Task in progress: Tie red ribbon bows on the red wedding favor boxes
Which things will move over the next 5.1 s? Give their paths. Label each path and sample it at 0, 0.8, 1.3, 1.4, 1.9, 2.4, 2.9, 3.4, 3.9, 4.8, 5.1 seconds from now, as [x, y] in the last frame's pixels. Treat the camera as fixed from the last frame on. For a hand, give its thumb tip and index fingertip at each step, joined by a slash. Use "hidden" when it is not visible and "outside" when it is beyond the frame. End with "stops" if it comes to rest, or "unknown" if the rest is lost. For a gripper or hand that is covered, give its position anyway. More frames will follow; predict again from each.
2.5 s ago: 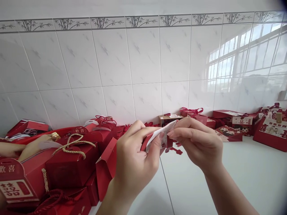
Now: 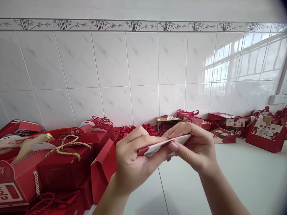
red favor box with wedding couple picture: [165, 146] [170, 142] [159, 162] [160, 160] [166, 176] [171, 196] [176, 157] [171, 150] [171, 151] [169, 152] [160, 154]
dark red handle strap: hidden [156, 131] [141, 148] [144, 150] [158, 201] [150, 168] [146, 148] [154, 142] [161, 142] [145, 164] [145, 163]
left hand: [168, 144]/[170, 143] [154, 137]/[152, 132] [133, 131]/[127, 120] [143, 135]/[131, 117] [162, 166]/[173, 167] [178, 181]/[177, 192] [138, 122]/[137, 125] [153, 136]/[157, 131] [160, 140]/[169, 137] [155, 156]/[177, 153] [157, 160]/[172, 146]
right hand: [169, 146]/[171, 144] [175, 129]/[180, 133] [170, 165]/[174, 166] [170, 168]/[172, 169] [183, 182]/[181, 181] [192, 211]/[190, 198] [180, 151]/[186, 153] [170, 149]/[171, 151] [168, 149]/[170, 152] [169, 155]/[168, 152] [169, 156]/[168, 156]

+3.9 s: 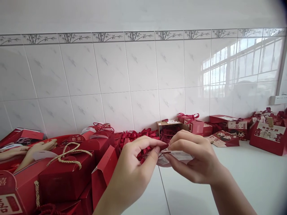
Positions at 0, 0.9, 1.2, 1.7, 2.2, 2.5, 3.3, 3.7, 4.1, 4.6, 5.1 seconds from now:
red favor box with wedding couple picture: [171, 158] [169, 159] [160, 160] [161, 159] [164, 157] [165, 155] [162, 162] [159, 181] [160, 187] [164, 184] [162, 176]
dark red handle strap: [161, 148] [147, 171] [147, 170] [147, 167] [150, 152] [150, 153] [153, 135] [153, 138] [160, 143] [159, 139] [156, 138]
left hand: [161, 146]/[169, 143] [155, 162]/[176, 160] [157, 167]/[171, 153] [159, 163]/[171, 156] [153, 150]/[163, 149] [153, 150]/[164, 148] [153, 140]/[154, 135] [154, 138]/[157, 136] [160, 140]/[163, 143] [160, 139]/[162, 141] [157, 138]/[158, 138]
right hand: [169, 155]/[171, 159] [170, 161]/[168, 158] [170, 163]/[168, 163] [172, 161]/[171, 163] [164, 152]/[159, 136] [163, 151]/[161, 145] [162, 139]/[165, 140] [150, 157]/[150, 150] [157, 158]/[157, 159] [159, 154]/[156, 152] [155, 151]/[159, 153]

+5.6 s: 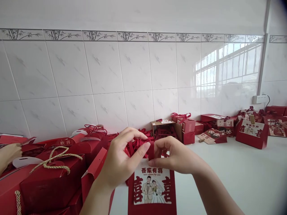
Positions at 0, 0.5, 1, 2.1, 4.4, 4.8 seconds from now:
red favor box with wedding couple picture: [152, 190] [208, 128] [234, 147] stops
red floral favor box with gold characters: hidden [125, 159] [125, 159] [130, 156] [141, 174] [141, 174]
dark red handle strap: [151, 149] [207, 114] [220, 152] stops
dark red handle strap with gold stud: hidden hidden hidden [168, 139] [163, 117] [149, 137]
left hand: [146, 143]/[147, 142] [134, 136]/[134, 130] [128, 138]/[129, 131] [126, 141]/[121, 129] [111, 128]/[110, 127] [144, 138]/[140, 138]
right hand: [149, 166]/[155, 164] [209, 121]/[205, 116] [167, 149]/[169, 148] [168, 140]/[168, 139] [165, 119]/[162, 123] [156, 146]/[155, 153]

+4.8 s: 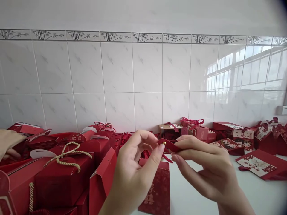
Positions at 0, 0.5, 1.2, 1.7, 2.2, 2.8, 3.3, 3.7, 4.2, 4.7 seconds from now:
red floral favor box with gold characters: [157, 188] [157, 188] [157, 188] [157, 188] [157, 188] [157, 188] [160, 166] [162, 153] [165, 162] [166, 166]
dark red handle strap with gold stud: [170, 145] [183, 157] [180, 164] [169, 164] [167, 162] [162, 156] [186, 160] [184, 146] [178, 145] [179, 146]
left hand: [164, 146]/[159, 145] [170, 156]/[173, 159] [172, 161]/[175, 164] [167, 167]/[171, 170] [166, 158]/[167, 167] [163, 150]/[166, 158] unknown
right hand: [177, 157]/[177, 165] [179, 160]/[181, 157] [185, 164]/[179, 179] [179, 163]/[173, 174] [174, 162]/[168, 170] [170, 158]/[167, 163] [178, 152]/[180, 155] [174, 143]/[174, 144] [167, 144]/[168, 145] [169, 145]/[169, 147]

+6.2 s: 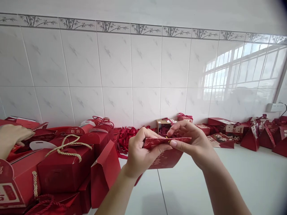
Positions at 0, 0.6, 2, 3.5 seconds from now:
red floral favor box with gold characters: [166, 152] [163, 149] [170, 156] [167, 158]
dark red handle strap with gold stud: [180, 140] [179, 142] [195, 147] [196, 156]
left hand: [169, 145]/[158, 144] [163, 144]/[154, 148] [174, 154]/[168, 156] [171, 152]/[165, 155]
right hand: [169, 140]/[173, 133] [183, 151]/[177, 135] [184, 144]/[181, 142] [175, 153]/[172, 146]

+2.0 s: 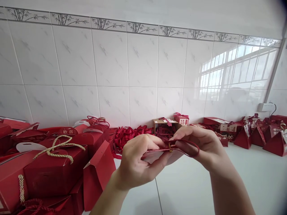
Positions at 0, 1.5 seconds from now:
dark red handle strap with gold stud: [188, 147] [188, 156]
right hand: [177, 144]/[175, 142] [168, 153]/[164, 146]

